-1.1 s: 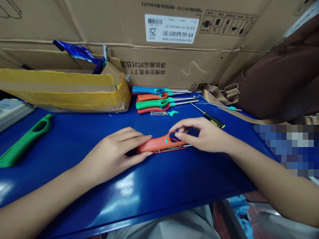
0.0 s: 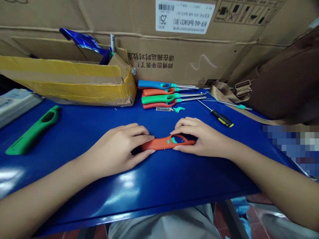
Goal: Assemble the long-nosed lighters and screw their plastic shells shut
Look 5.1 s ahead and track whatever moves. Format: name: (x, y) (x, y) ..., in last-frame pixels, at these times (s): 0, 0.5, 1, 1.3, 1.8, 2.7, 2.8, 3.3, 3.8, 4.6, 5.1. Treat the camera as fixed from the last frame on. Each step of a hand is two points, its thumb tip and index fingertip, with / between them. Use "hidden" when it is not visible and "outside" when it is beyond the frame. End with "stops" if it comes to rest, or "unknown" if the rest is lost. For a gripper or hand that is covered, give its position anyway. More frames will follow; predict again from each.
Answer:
orange long-nosed lighter body: (164, 145) (165, 144) (166, 145) (164, 149) (165, 139) (165, 148) (164, 147) (164, 153) (164, 145) (165, 144) (165, 143)
orange plastic shell half: (163, 142) (164, 142) (165, 143) (164, 147) (164, 137) (165, 146) (164, 144) (164, 152) (163, 144) stops
left hand: (152, 150)/(154, 143) (151, 150)/(152, 142) (157, 151)/(160, 144) (157, 154)/(163, 148) (147, 146)/(152, 140) (165, 141)/(158, 161) (163, 142)/(159, 150) (163, 163)/(164, 149) (159, 155)/(162, 145) (159, 148)/(160, 149) (160, 149)/(164, 144)
right hand: (175, 148)/(171, 138) (174, 149)/(171, 138) (173, 149)/(167, 139) (173, 151)/(169, 144) (183, 141)/(180, 137) (174, 158)/(164, 137) (175, 155)/(167, 135) (176, 158)/(167, 147) (183, 147)/(187, 147) (177, 144)/(176, 143) (173, 150)/(175, 144)

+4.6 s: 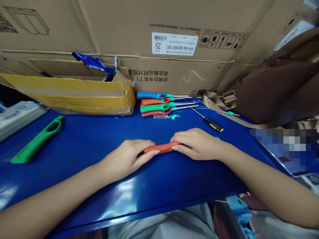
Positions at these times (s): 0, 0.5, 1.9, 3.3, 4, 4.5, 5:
orange long-nosed lighter body: (162, 148) (162, 147) (166, 147) (168, 145) (170, 144) stops
orange plastic shell half: (162, 147) (162, 146) (165, 147) (167, 145) (169, 144) stops
black and yellow screwdriver: (210, 122) (210, 122) (210, 119) (158, 112) (181, 115) (177, 120) (187, 112)
left hand: (157, 152)/(158, 153) (158, 153)/(161, 149) (154, 153)/(157, 146) (157, 158)/(158, 144) (154, 144)/(154, 134) (151, 140)/(151, 140) (151, 144)/(151, 144)
right hand: (173, 148)/(172, 148) (169, 154)/(171, 149) (217, 122)/(215, 116) (162, 115)/(165, 112) (190, 109)/(190, 113) (184, 115)/(183, 116) (198, 98)/(193, 107)

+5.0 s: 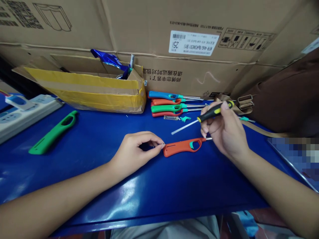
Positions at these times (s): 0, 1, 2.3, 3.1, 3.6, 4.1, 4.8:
orange long-nosed lighter body: (182, 147) (182, 147) (181, 147) (182, 147) (189, 152) stops
orange plastic shell half: (181, 147) (181, 147) (180, 147) (181, 147) (188, 152) stops
black and yellow screwdriver: (208, 115) (206, 135) (208, 134) (210, 129) (220, 135) (213, 135) (209, 136)
left hand: (163, 145)/(164, 146) (165, 153)/(168, 155) (166, 151)/(168, 154) (168, 158)/(173, 142) (180, 168)/(184, 154) stops
right hand: (220, 101)/(212, 110) (215, 134)/(206, 125) (217, 133)/(211, 124) (221, 123)/(212, 118) (226, 131)/(216, 125) (216, 131)/(207, 129) (204, 130)/(203, 128)

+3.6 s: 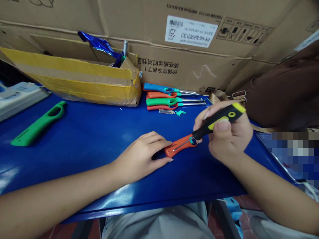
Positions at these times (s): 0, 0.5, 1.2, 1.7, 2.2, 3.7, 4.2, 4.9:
black and yellow screwdriver: (210, 125) (204, 125) (200, 126) (203, 121) (200, 122) (196, 123) (194, 125) (194, 133)
left hand: (172, 159)/(176, 146) (171, 160)/(176, 147) (172, 160)/(176, 146) (171, 159)/(177, 147) (172, 158)/(176, 146) (171, 158)/(177, 146) (171, 158)/(178, 147) (171, 161)/(182, 150)
right hand: (216, 121)/(208, 116) (207, 122)/(199, 120) (196, 120)/(195, 119) (204, 112)/(198, 114) (203, 114)/(197, 117) (197, 125)/(195, 101) (196, 131)/(199, 101) (190, 146)/(202, 115)

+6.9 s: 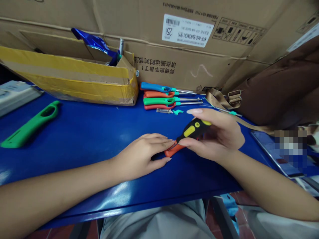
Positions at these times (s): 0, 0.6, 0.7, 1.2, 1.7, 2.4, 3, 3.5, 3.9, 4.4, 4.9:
black and yellow screwdriver: (192, 129) (189, 127) (189, 125) (190, 130) (186, 131) (188, 129) (186, 134) (192, 134) (191, 135) (189, 132) (189, 133)
right hand: (181, 144)/(200, 116) (195, 133)/(195, 103) (184, 137)/(195, 108) (192, 142)/(194, 114) (196, 136)/(182, 116) (194, 137)/(182, 113) (185, 144)/(182, 126) (177, 150)/(181, 128) (181, 148)/(182, 129) (185, 142)/(184, 119) (191, 140)/(182, 120)

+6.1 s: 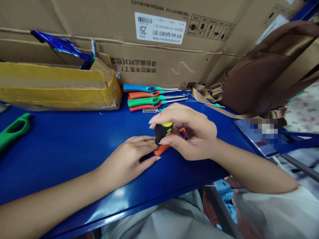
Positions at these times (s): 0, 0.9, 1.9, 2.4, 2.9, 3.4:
orange long-nosed lighter body: (161, 149) (163, 144) (161, 141) (155, 127) (150, 126) (143, 137)
orange plastic shell half: (161, 149) (161, 144) (160, 141) (153, 127) (149, 126) (141, 137)
black and yellow screwdriver: hidden (214, 84) (208, 102) (209, 104) (210, 106) (212, 109)
left hand: (159, 158)/(164, 152) (151, 159)/(150, 142) (148, 153)/(157, 140) (136, 135)/(145, 124) (136, 129)/(141, 126) (150, 138)/(142, 146)
right hand: (161, 143)/(153, 126) (212, 78)/(218, 78) (196, 106)/(195, 105) (192, 124)/(188, 121) (191, 121)/(190, 119) (173, 126)/(169, 125)

